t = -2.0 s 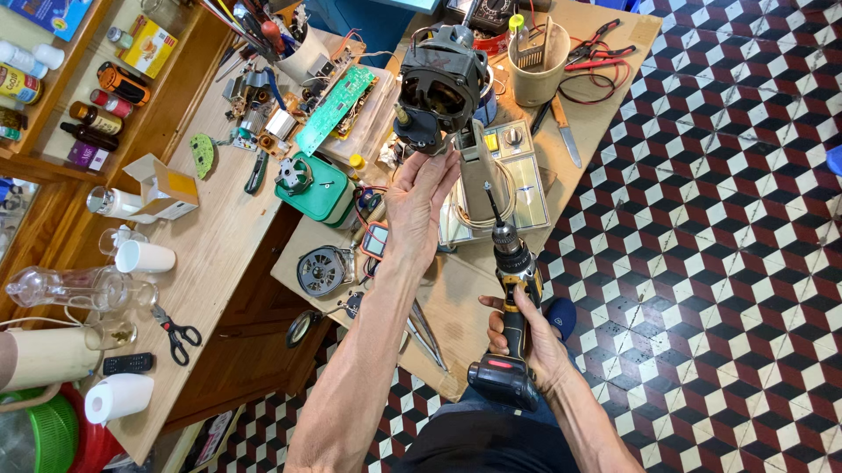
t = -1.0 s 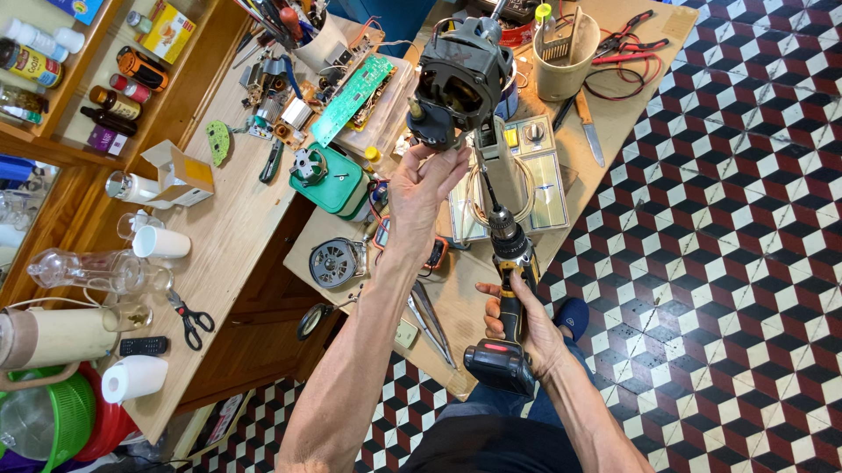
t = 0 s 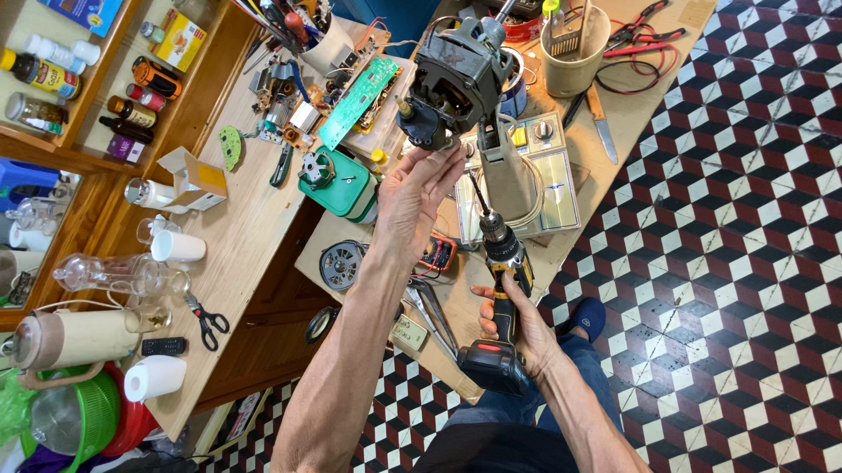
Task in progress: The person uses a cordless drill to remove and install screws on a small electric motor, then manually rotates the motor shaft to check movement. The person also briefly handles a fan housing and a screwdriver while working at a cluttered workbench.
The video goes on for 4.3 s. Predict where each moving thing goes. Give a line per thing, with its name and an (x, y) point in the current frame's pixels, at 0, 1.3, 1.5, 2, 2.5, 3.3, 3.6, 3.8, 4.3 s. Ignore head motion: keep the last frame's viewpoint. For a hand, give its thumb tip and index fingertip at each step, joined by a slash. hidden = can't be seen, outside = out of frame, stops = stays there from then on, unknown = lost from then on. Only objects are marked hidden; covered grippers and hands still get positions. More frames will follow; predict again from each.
yellow and black cordless drill: (507, 289) (500, 280) (499, 282) (498, 282) (497, 279) (498, 272) stops
beige table fan body with exposed motor: (493, 137) (496, 153) (494, 152) (492, 154) (490, 154) (500, 149) stops
left hand: (439, 154)/(444, 142) (435, 182)/(440, 174) (430, 182)/(437, 175) (429, 182)/(437, 171) (430, 183)/(435, 170) (445, 175)/(450, 168) (449, 171)/(455, 164) stops
right hand: (507, 276)/(475, 290) (502, 265)/(469, 282) (499, 266)/(469, 282) (499, 266)/(469, 281) (499, 265)/(470, 278) (496, 266)/(470, 268) stops

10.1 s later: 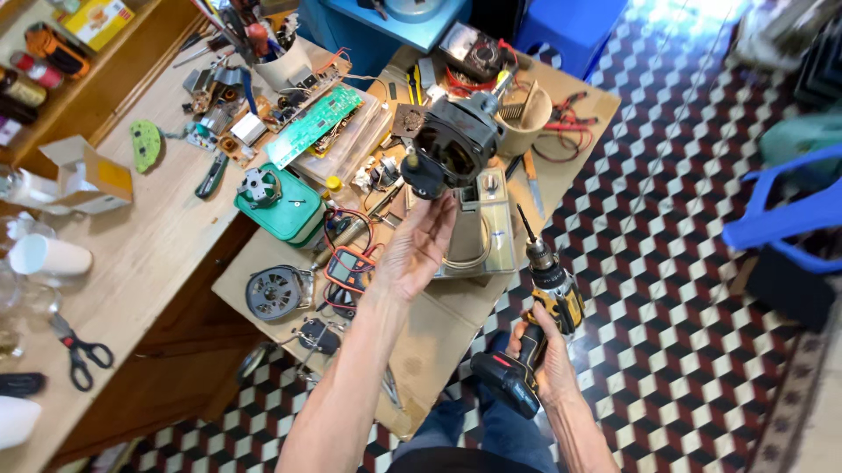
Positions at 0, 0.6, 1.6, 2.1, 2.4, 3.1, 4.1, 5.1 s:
yellow and black cordless drill: (543, 322) (547, 356) (612, 198) (591, 106) (568, 103) (572, 128) stops
beige table fan body with exposed motor: (463, 194) (450, 233) (435, 227) (465, 211) (461, 215) (469, 212) (455, 230) (435, 239)
left hand: (423, 203)/(436, 195) (443, 228)/(455, 219) (404, 255)/(406, 245) (420, 264)/(405, 254) (428, 262)/(410, 259) (427, 240)/(415, 227) (438, 222)/(418, 204) (420, 218)/(395, 206)
right hand: (538, 308)/(525, 316) (534, 342)/(530, 352) (613, 182)/(604, 197) (579, 94)/(577, 111) (558, 109)/(556, 118) (539, 142)/(508, 106) (463, 218)/(395, 175) (440, 222)/(372, 192)

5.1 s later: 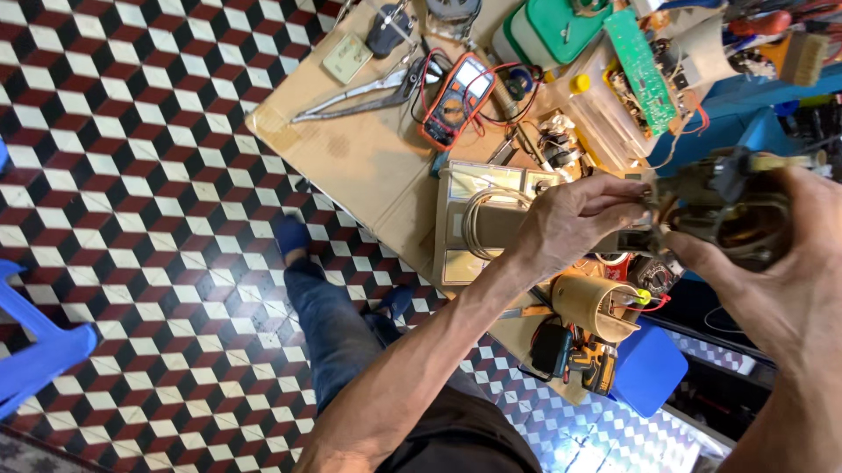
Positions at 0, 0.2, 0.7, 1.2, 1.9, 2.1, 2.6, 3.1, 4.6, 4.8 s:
beige table fan body with exposed motor: (608, 231) (606, 227) (606, 218) (602, 212) (598, 220) (595, 221) (603, 222) (607, 224) (609, 227) (607, 234)
left hand: (635, 217)/(641, 190) (642, 210)/(652, 187) (643, 203)/(654, 180) (638, 195)/(650, 176) (629, 183)/(630, 161) (625, 185)/(622, 158) (627, 186)/(635, 159) (633, 202)/(645, 146) (638, 203)/(671, 140) (639, 211)/(677, 152)
right hand: (666, 245)/(747, 177) (675, 240)/(737, 198) (676, 233)/(707, 211) (670, 222)/(702, 196) (658, 225)/(737, 155) (660, 227)/(740, 159) (661, 229)/(758, 153) (663, 232)/(761, 154) (665, 238)/(768, 159) (668, 249)/(763, 170)

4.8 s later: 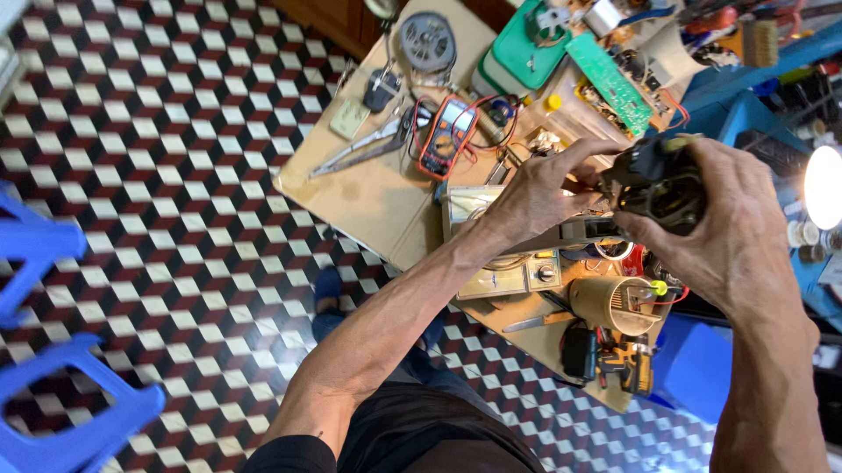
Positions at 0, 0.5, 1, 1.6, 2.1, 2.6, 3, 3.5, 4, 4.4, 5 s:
beige table fan body with exposed motor: (572, 226) (574, 252) (569, 256) (566, 249) (568, 247) (572, 248) (572, 249) (568, 250) stops
left hand: (603, 200)/(619, 142) (590, 230)/(608, 183) (582, 236)/(601, 195) (577, 231)/(601, 188) (578, 227)/(595, 204) (577, 233)/(581, 223) (574, 231)/(583, 221) (573, 232)/(582, 225) (579, 233)/(586, 236) (580, 236)/(584, 226) (572, 231)/(580, 230)
right hand: (622, 229)/(685, 143) (609, 285)/(605, 274) (592, 256)/(586, 249) (591, 249)/(582, 238) (594, 252)/(586, 244) (599, 260)/(591, 252) (600, 265)/(591, 254) (599, 268)/(591, 256) (602, 265)/(591, 262) (601, 265)/(593, 258) (597, 266)/(585, 256)

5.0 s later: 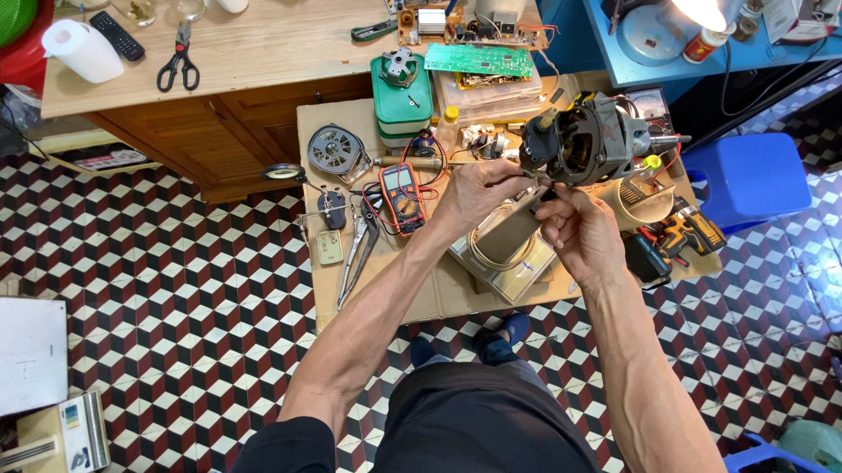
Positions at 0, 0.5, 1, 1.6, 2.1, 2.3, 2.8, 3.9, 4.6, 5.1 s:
beige table fan body with exposed motor: (537, 201) (537, 203) (537, 201) (543, 204) (541, 207) (536, 207) (567, 226) (521, 123) (566, 73) (622, 35)
left hand: (524, 184)/(531, 177) (536, 181)/(526, 174) (533, 182)/(528, 175) (545, 180)/(533, 177) (536, 186)/(514, 187) (532, 189)/(508, 183) (553, 314)/(554, 337) (604, 160)/(579, 145) (641, 100)/(609, 78) (676, 86)/(651, 76)
right hand: (570, 189)/(555, 188) (568, 189)/(554, 189) (569, 187)/(555, 184) (570, 192)/(559, 190) (535, 230)/(572, 196) (516, 202)/(544, 187) (566, 205)/(572, 200) (589, 149)/(556, 140) (603, 111)/(557, 110) (692, 226)/(677, 237)

